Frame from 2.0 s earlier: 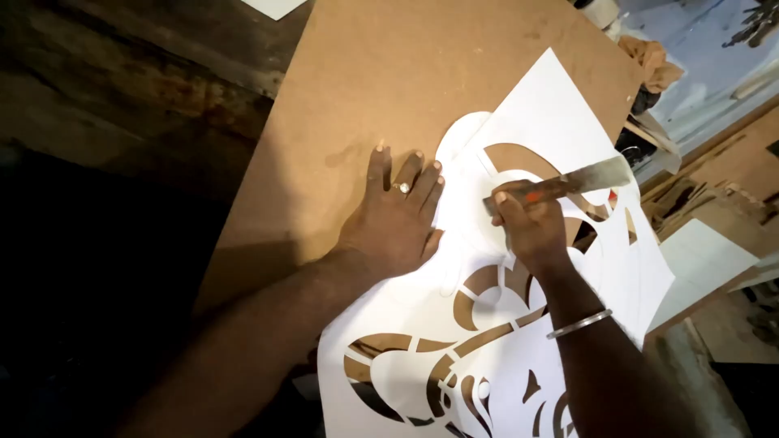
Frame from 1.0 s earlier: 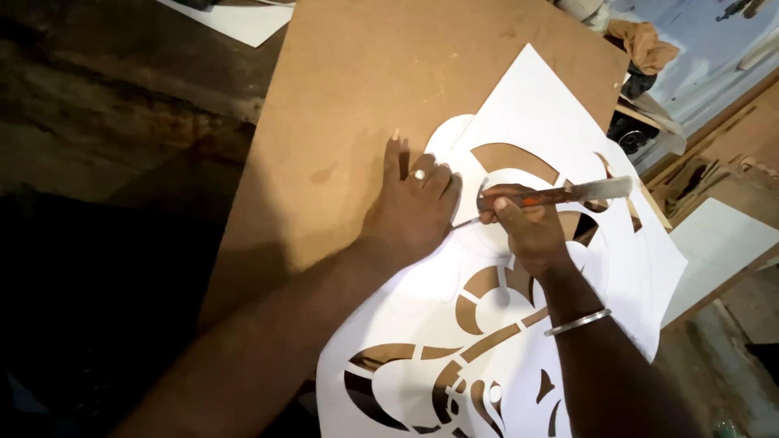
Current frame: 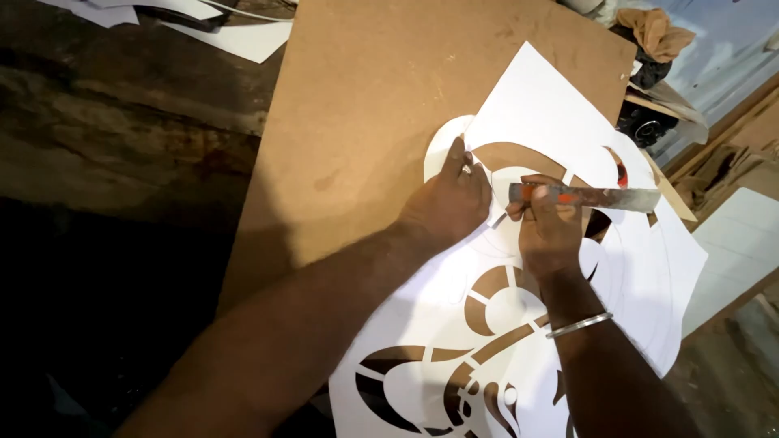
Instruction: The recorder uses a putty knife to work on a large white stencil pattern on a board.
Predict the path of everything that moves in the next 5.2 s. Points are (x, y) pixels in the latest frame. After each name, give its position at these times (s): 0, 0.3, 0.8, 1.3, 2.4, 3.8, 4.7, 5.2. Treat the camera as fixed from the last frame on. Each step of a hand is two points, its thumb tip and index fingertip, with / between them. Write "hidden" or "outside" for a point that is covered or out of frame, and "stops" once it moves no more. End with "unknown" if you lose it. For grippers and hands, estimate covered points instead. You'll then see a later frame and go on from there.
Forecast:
metal putty knife with orange marks: (582, 197) (581, 201) (577, 209) (568, 212) (569, 190) (532, 259) (523, 259) (541, 261)
large white stencil sheet: (526, 302) (526, 302) (526, 302) (531, 316) (569, 269) (542, 279) stops
curved white paper cutout: (487, 195) (487, 211) hidden hidden hidden hidden hidden hidden
left hand: (468, 194)/(473, 167) (463, 201)/(469, 173) (335, 53)/(340, 31) (382, 328)/(372, 276) (443, 321)/(438, 301) (452, 326)/(439, 269) stops
right hand: (541, 188)/(523, 182) (541, 190)/(522, 188) (535, 201)/(517, 197) (519, 211)/(506, 203) (524, 170)/(519, 158) (482, 255)/(474, 259) (476, 265)/(470, 274) (491, 258)/(483, 263)

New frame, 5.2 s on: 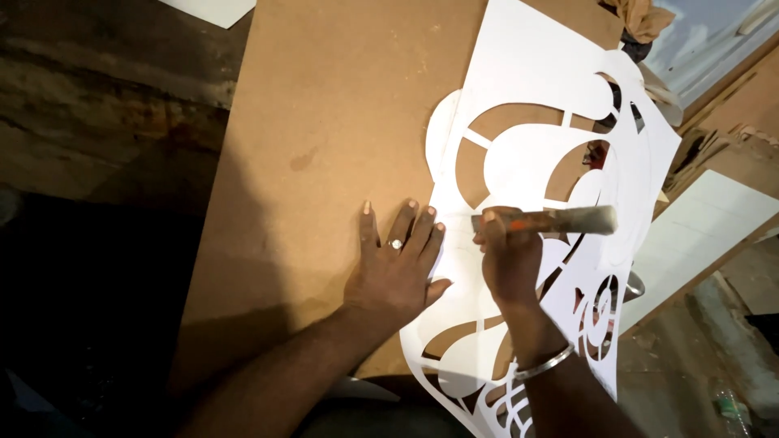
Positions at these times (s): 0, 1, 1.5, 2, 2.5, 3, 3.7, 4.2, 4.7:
metal putty knife with orange marks: (544, 221) (531, 219) (536, 230) (568, 268) (560, 247) (561, 230) hidden hidden hidden
large white stencil sheet: (560, 258) (560, 258) (560, 258) (560, 258) (560, 258) (560, 258) (560, 258) (560, 258) (574, 250)
left hand: (445, 285)/(436, 226) (443, 285)/(435, 226) (443, 286)/(435, 228) (453, 282)/(454, 222) (452, 282)/(440, 225) (454, 283)/(437, 226) (449, 278)/(435, 222) (444, 280)/(433, 215) (425, 304)/(438, 218)
right hand: (491, 215)/(482, 219) (482, 225)/(472, 231) (484, 228)/(475, 232) (520, 252)/(498, 267) (508, 235)/(498, 233) (509, 215)/(500, 215) (640, 322)/(633, 305) (648, 349)/(637, 334) (724, 358)/(706, 349)

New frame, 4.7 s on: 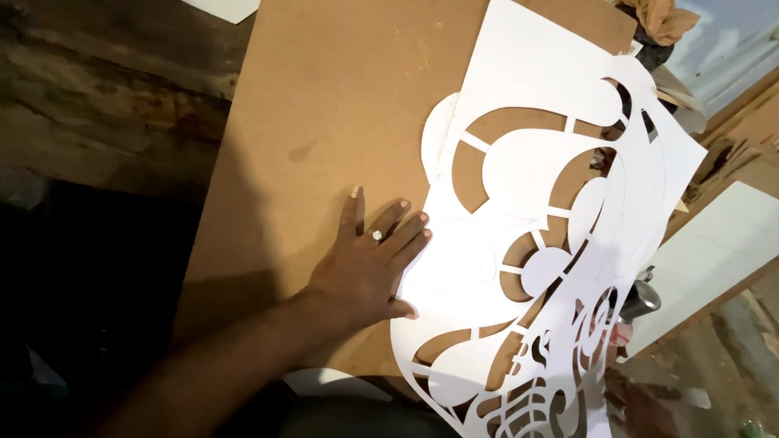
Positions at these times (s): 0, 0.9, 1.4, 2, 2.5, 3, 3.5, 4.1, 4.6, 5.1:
metal putty knife with orange marks: hidden hidden hidden (661, 251) (494, 188) (487, 186) (487, 180) (502, 186) (499, 179) (507, 191)
large white stencil sheet: (575, 268) (598, 243) (613, 201) (535, 206) (485, 184) stops
left hand: (411, 318)/(427, 231) (414, 317)/(415, 229) (414, 303)/(396, 219) (408, 292)/(382, 212) stops

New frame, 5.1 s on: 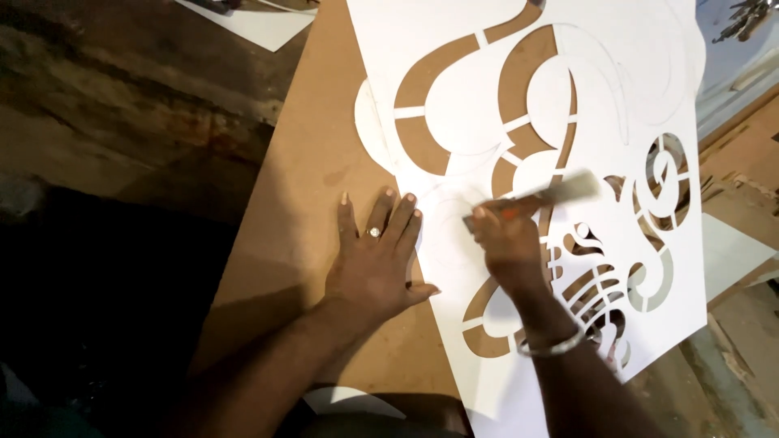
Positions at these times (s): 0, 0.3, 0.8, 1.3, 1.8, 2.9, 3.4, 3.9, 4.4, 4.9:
metal putty knife with orange marks: (531, 203) (533, 265) (529, 271) (522, 266) (538, 273) (578, 305) (630, 329) (673, 350) (709, 367) (535, 319)
large white stencil sheet: (582, 168) (582, 168) (582, 168) (582, 168) (582, 168) (582, 168) (595, 180) (594, 119) (575, 163) (568, 169)
left hand: (434, 293)/(416, 211) (436, 292)/(417, 211) (436, 295)/(418, 212) (434, 295)/(416, 214) (437, 295)/(418, 213) (441, 296)/(427, 219) (438, 297)/(437, 230) (437, 273)/(439, 232) (437, 281)/(460, 238) (437, 288)/(460, 243)
right hand: (480, 216)/(476, 226) (483, 261)/(477, 264) (480, 264)/(474, 266) (475, 267)/(471, 270) (490, 265)/(484, 266) (526, 293)/(517, 287) unknown

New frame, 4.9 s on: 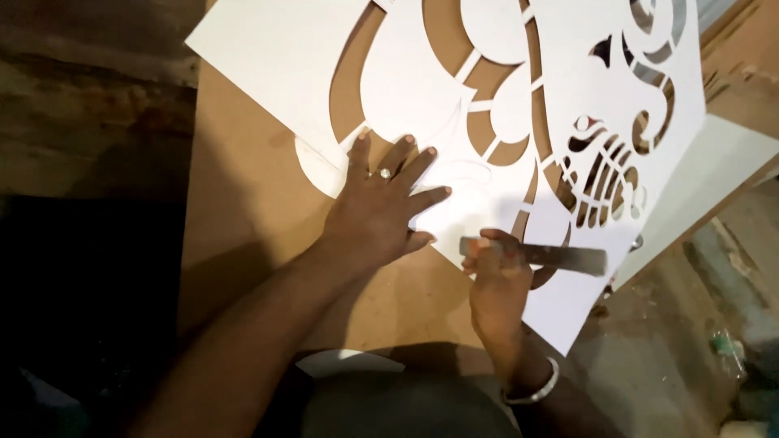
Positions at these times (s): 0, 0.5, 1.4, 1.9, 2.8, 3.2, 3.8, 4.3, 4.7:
metal putty knife with orange marks: (533, 254) (522, 246) (519, 244) (516, 250) (525, 259) (521, 255) (522, 255) (525, 210) (526, 208)
right hand: (487, 243)/(483, 235) (475, 237)/(467, 232) (467, 237)/(463, 233) (468, 246)/(462, 241) (475, 244)/(469, 241) (472, 246)/(466, 242) (473, 247)/(469, 243) (474, 206)/(468, 209) (474, 205)/(468, 205)

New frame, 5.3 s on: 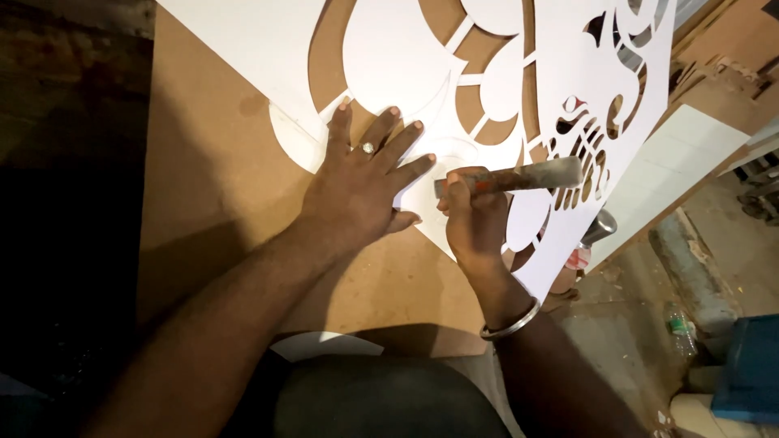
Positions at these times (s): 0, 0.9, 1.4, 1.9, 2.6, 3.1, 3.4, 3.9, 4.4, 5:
metal putty knife with orange marks: (508, 180) (506, 182) (503, 183) (500, 184) (497, 195) (494, 195) (519, 188) (509, 179) (506, 179) (501, 180)
right hand: (455, 179)/(448, 184) (451, 184)/(446, 186) (449, 186)/(444, 187) (447, 190)/(443, 191) (446, 204)/(442, 205) (448, 209)/(445, 212) (463, 185)/(456, 188) (455, 176)/(448, 175) (452, 177)/(447, 176) (446, 178)/(439, 183)

